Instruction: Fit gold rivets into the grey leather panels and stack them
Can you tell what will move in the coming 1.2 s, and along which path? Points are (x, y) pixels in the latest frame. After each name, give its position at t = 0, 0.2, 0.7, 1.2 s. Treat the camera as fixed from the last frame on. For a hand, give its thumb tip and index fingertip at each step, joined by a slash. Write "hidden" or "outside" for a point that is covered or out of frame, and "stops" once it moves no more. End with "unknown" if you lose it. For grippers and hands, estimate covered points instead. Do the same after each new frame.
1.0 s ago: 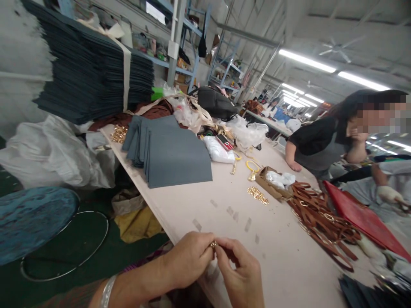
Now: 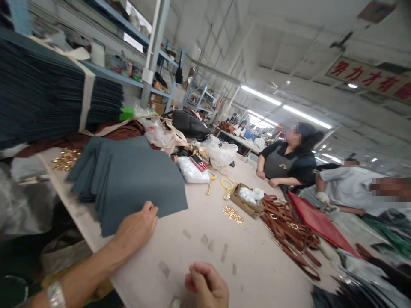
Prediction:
grey leather panel: (141, 187) (160, 224) outside (174, 307)
left hand: (158, 216)/(161, 215) (169, 269)/(175, 270) outside outside/(162, 307)
right hand: (199, 265)/(195, 269) (196, 263)/(196, 261) (178, 290)/(178, 294) outside

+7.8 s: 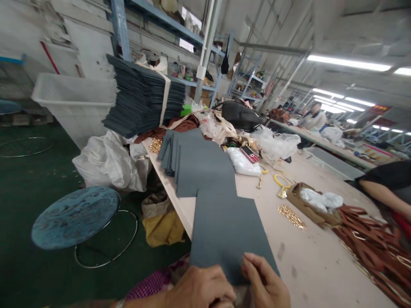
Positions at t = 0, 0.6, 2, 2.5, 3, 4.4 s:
grey leather panel: (228, 235) (227, 254) hidden hidden hidden (269, 273)
left hand: outside (211, 296)/(214, 286) unknown
right hand: (243, 265)/(243, 261) (231, 248)/(229, 250) (303, 238)/(295, 231) (287, 218)/(292, 217) (313, 231)/(305, 233) (239, 262)/(242, 261)

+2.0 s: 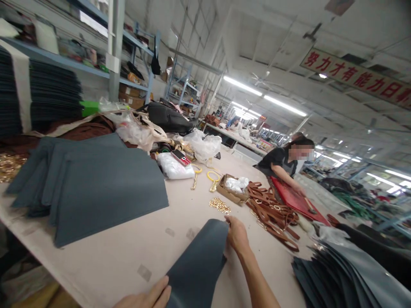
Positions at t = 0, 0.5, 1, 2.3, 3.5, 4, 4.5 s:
grey leather panel: hidden hidden hidden (187, 293) outside (367, 275) (367, 275)
right hand: (227, 224)/(222, 220) (217, 210)/(221, 208) (228, 218)/(225, 221) (165, 290)/(168, 287) outside outside outside/(156, 302)

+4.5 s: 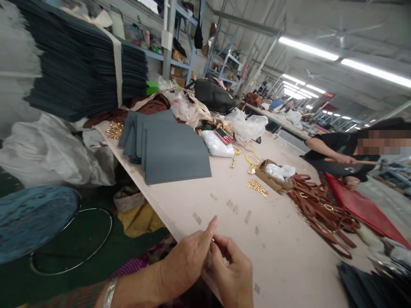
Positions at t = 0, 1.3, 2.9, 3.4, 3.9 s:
grey leather panel: (177, 156) (186, 197) (238, 229) (235, 229) (232, 229)
left hand: (206, 249)/(217, 222) (199, 240)/(205, 233) unknown
right hand: (214, 246)/(209, 237) (217, 227)/(217, 227) (244, 217)/(241, 221) (251, 191)/(254, 191) (270, 194)/(266, 196)

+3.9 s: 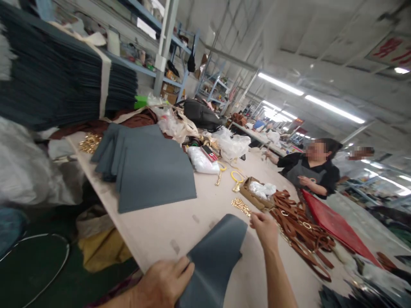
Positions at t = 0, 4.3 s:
grey leather panel: (212, 261) outside

